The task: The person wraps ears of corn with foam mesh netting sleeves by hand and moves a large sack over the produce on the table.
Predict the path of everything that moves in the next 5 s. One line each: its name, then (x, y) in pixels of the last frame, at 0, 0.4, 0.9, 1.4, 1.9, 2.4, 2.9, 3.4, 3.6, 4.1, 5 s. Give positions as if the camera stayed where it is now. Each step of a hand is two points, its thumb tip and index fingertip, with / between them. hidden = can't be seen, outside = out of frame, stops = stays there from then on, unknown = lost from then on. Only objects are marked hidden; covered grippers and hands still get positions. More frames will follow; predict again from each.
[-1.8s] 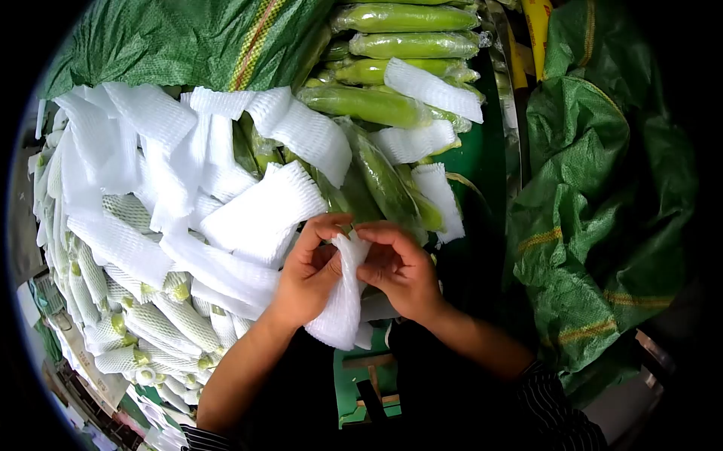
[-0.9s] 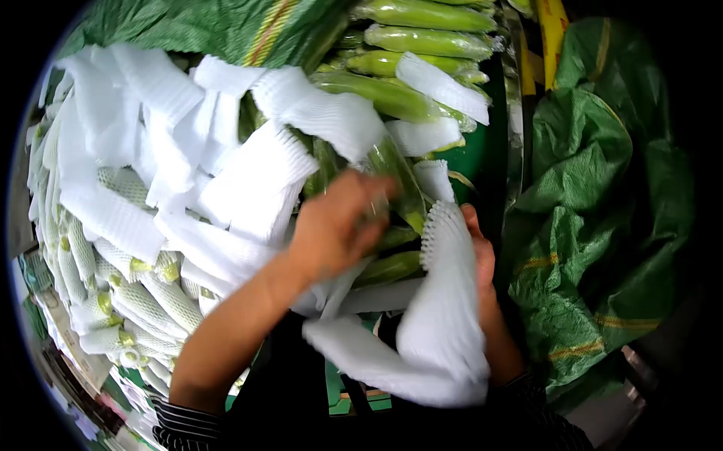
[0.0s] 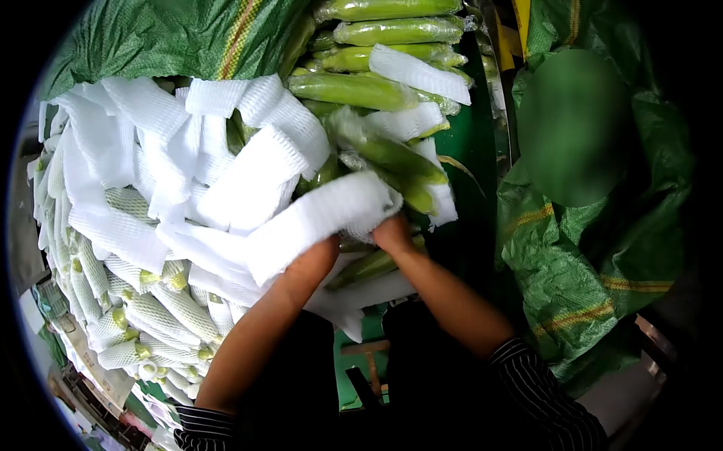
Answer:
white foam mesh sleeve: (367, 214) (385, 226) (88, 282) hidden hidden hidden hidden hidden hidden hidden hidden
plastic-wrapped ear of corn: (359, 223) (376, 230) (98, 294) hidden hidden hidden hidden hidden hidden hidden hidden
white foam mesh sleeve: (311, 223) (345, 182) (519, 178) (409, 313) (386, 317) (401, 300) (475, 268) (499, 263) (484, 204) (419, 195) (214, 242)
plastic-wrapped ear of corn: (395, 152) (395, 152) (395, 152) (395, 152) (395, 152) (395, 152) (401, 164) (419, 187) (418, 188) (419, 200) (212, 240)
left hand: (335, 236)/(332, 207) (361, 291)/(351, 215) (113, 340)/(104, 239) (386, 248)/(389, 224) (376, 236)/(361, 221) (384, 233)/(378, 220) (365, 168)/(379, 130) (424, 231)/(442, 211) (441, 211)/(459, 184) (410, 180)/(404, 163) (321, 237)/(329, 174)
right hand: (364, 214)/(366, 197) (411, 244)/(399, 201) (491, 182)/(489, 165) (406, 218)/(408, 198) (399, 254)/(375, 241) (391, 226)/(397, 223) (455, 207)/(442, 185) (475, 223)/(459, 199) (483, 174)/(464, 161) (445, 172)/(440, 165) (350, 225)/(352, 171)

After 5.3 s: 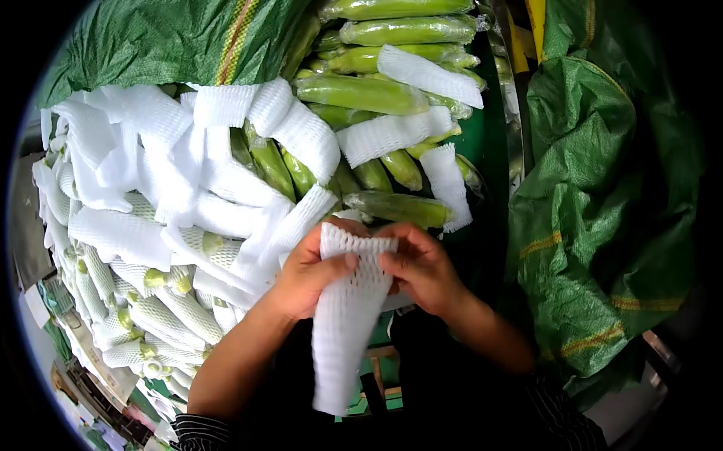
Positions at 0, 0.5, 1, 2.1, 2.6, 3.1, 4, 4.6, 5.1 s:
white foam mesh sleeve: (345, 310) (392, 302) (385, 334) (296, 260) (257, 184) hidden hidden hidden hidden
plastic-wrapped ear of corn: (342, 180) (327, 208) (351, 265) (292, 265) (258, 183) hidden hidden hidden hidden
white foam mesh sleeve: hidden hidden hidden (360, 238) (360, 238) (336, 238) (343, 295) (406, 284) (416, 218)
plastic-wrapped ear of corn: (395, 207) (395, 207) (395, 207) (395, 207) (395, 207) (395, 207) (395, 207) (383, 197) (413, 228)
left hand: (349, 250)/(358, 229) (341, 163)/(312, 133) (370, 278)/(363, 248) (300, 263)/(290, 238) (280, 243)/(241, 187) (93, 231)/(93, 209) (323, 244)/(328, 226) (361, 211)/(374, 192) (409, 256)/(424, 247)
right hand: (380, 258)/(377, 234) (417, 239)/(426, 246) (375, 255)/(391, 263) (312, 221)/(316, 216) (304, 226)/(293, 213) (299, 286)/(298, 239) (339, 242)/(346, 217) (436, 231)/(440, 219) (425, 212)/(420, 203)

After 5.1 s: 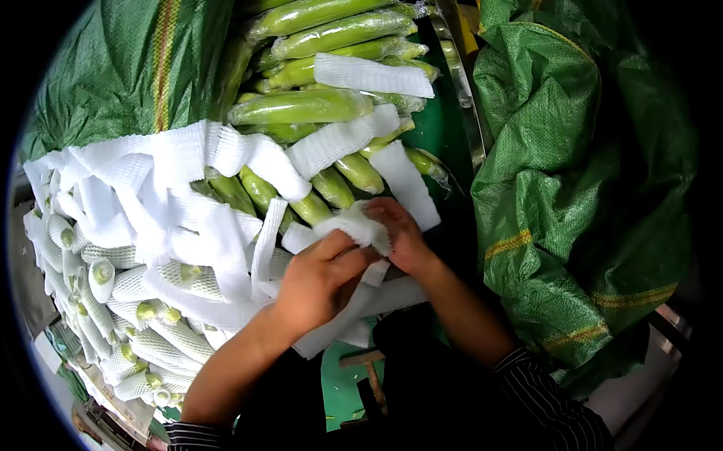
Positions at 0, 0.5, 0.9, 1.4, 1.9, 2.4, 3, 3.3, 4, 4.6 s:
white foam mesh sleeve: (359, 229) (414, 251) (312, 241) (78, 196) stops
plastic-wrapped ear of corn: (348, 242) (353, 241) (307, 242) (80, 195) stops
white foam mesh sleeve: (303, 239) (303, 239) (310, 244) (317, 248) (285, 310) (431, 195) (328, 260) (277, 269) (37, 250) (37, 250)
plastic-wrapped ear of corn: hidden hidden hidden (364, 236) (338, 245) (314, 254) (284, 282) (270, 273) (37, 246) (37, 246)
white foam mesh sleeve: hidden hidden hidden hidden hidden hidden hidden hidden (220, 259) (239, 281)
left hand: (359, 267)/(371, 257) (345, 243)/(356, 230) (326, 261)/(304, 216) (300, 255)/(295, 236) (292, 215)/(310, 234) (380, 246)/(382, 237) (289, 307)/(286, 279) (255, 278)/(255, 268) (154, 294)/(143, 280) (226, 276)/(193, 251)
right hand: (385, 215)/(379, 207) (392, 203)/(379, 192) (337, 226)/(333, 221) (318, 264)/(316, 229) (327, 283)/(336, 261) (428, 214)/(413, 198) (296, 252)/(282, 237) (282, 245)/(280, 245) (251, 301)/(222, 269) (268, 300)/(269, 287)

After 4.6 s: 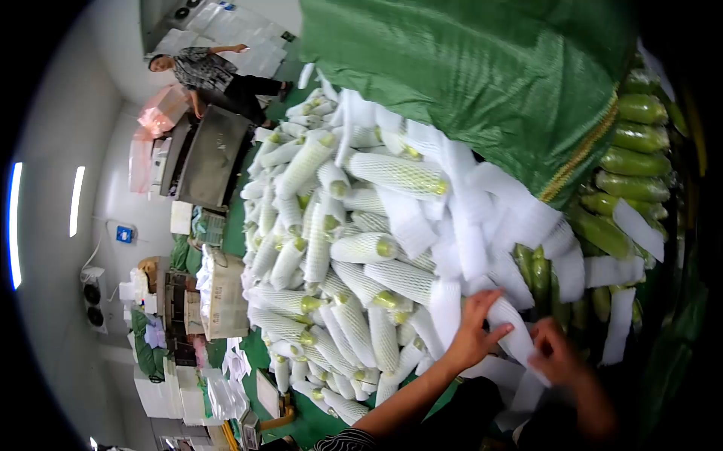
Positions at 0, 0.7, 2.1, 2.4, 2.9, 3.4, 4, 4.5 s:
white foam mesh sleeve: (514, 333) (519, 391) (617, 350) (625, 358) (578, 345) (318, 172) hidden hidden
plastic-wrapped ear of corn: hidden hidden (586, 355) (595, 350) (586, 343) (348, 177) hidden hidden
white foam mesh sleeve: hidden hidden (512, 334) (512, 334) (512, 334) (534, 325) (542, 393) (533, 370)
left hand: (507, 324)/(501, 293) (552, 336)/(550, 331) (576, 367)/(585, 345) (586, 369)/(595, 358) (551, 348)/(550, 338) (403, 265)/(395, 248) (531, 359)/(541, 340) (547, 350)/(552, 338)
right hand: (530, 357)/(537, 349) (551, 357)/(559, 332) (614, 345)/(609, 325) (611, 348)/(616, 330) (587, 335)/(582, 331) (553, 342)/(558, 317) (559, 385)/(551, 372) (551, 357)/(559, 342)

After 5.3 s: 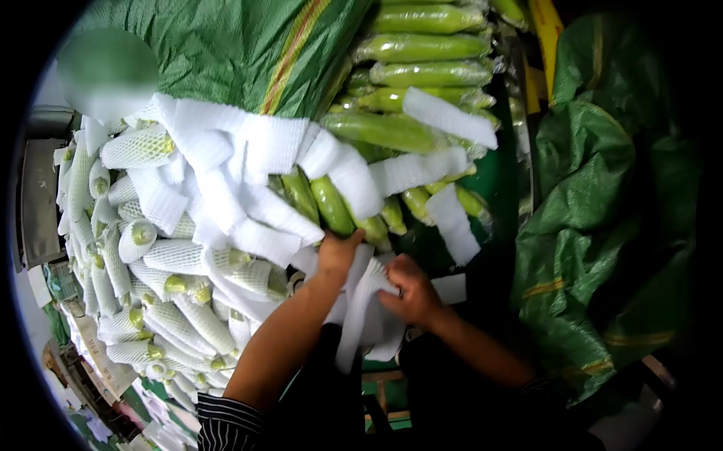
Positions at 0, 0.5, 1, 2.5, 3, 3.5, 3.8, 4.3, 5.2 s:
white foam mesh sleeve: (361, 310) (338, 335) (407, 243) hidden hidden hidden hidden hidden hidden
plastic-wrapped ear of corn: (332, 207) (347, 252) (346, 262) hidden hidden hidden hidden hidden hidden
white foam mesh sleeve: hidden hidden hidden (385, 324) (406, 344) (383, 338) (460, 328) (497, 301) (468, 261)
plastic-wrapped ear of corn: (372, 228) (372, 228) (372, 228) (372, 228) (372, 228) (372, 228) (364, 219) (345, 163) (397, 266)
left hand: (360, 233)/(341, 225) (338, 303)/(348, 278) (353, 282)/(362, 252) (373, 286)/(375, 255) (393, 302)/(400, 285) (402, 287)/(409, 271) (383, 249)/(388, 241) (366, 194)/(368, 172) (394, 296)/(406, 287)
right hand: (382, 292)/(400, 288) (386, 296)/(405, 291) (403, 226)/(383, 218) (399, 242)/(380, 249) (414, 252)/(406, 262) (407, 290)/(405, 269) (440, 278)/(433, 250) (447, 278)/(444, 237) (443, 239)/(408, 233)

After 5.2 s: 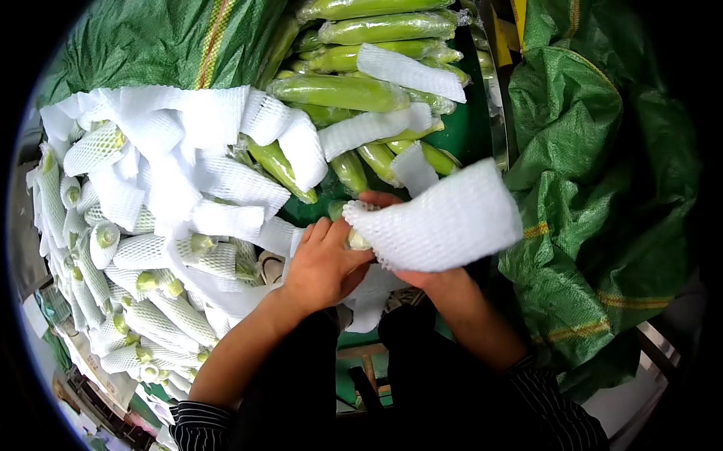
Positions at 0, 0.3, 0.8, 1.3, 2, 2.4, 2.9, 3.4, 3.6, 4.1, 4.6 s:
white foam mesh sleeve: (438, 223) (434, 183) (409, 237) (310, 253) (40, 207) (40, 207) hidden hidden hidden hidden hidden
plastic-wrapped ear of corn: (357, 235) (341, 214) (304, 223) (309, 265) (40, 201) (40, 201) hidden hidden hidden hidden hidden
white foam mesh sleeve: hidden hidden hidden hidden hidden (281, 274) (301, 255) (306, 287) (280, 292) (230, 299) (230, 299)
white foam mesh sleeve: hidden hidden hidden hidden hidden hidden (402, 283) (418, 275) (453, 231) (355, 300) (423, 281)
left hand: (360, 267)/(372, 256) (349, 252)/(346, 237) (315, 226)/(311, 211) (311, 229)/(301, 222) (228, 246)/(218, 232) (308, 280)/(299, 249) (263, 269)/(274, 250) (243, 297)/(262, 286) (238, 309)/(244, 283) (369, 216)/(360, 211) (463, 177)/(465, 170)
right hand: (407, 200)/(368, 197) (396, 181)/(359, 175) (344, 195)/(321, 173) (336, 208)/(334, 203) (335, 292)/(328, 260) (326, 300)/(314, 278) (360, 244)/(345, 224) (401, 272)/(394, 254) (432, 214)/(424, 196) (406, 241)/(390, 221) (450, 262)/(454, 253)

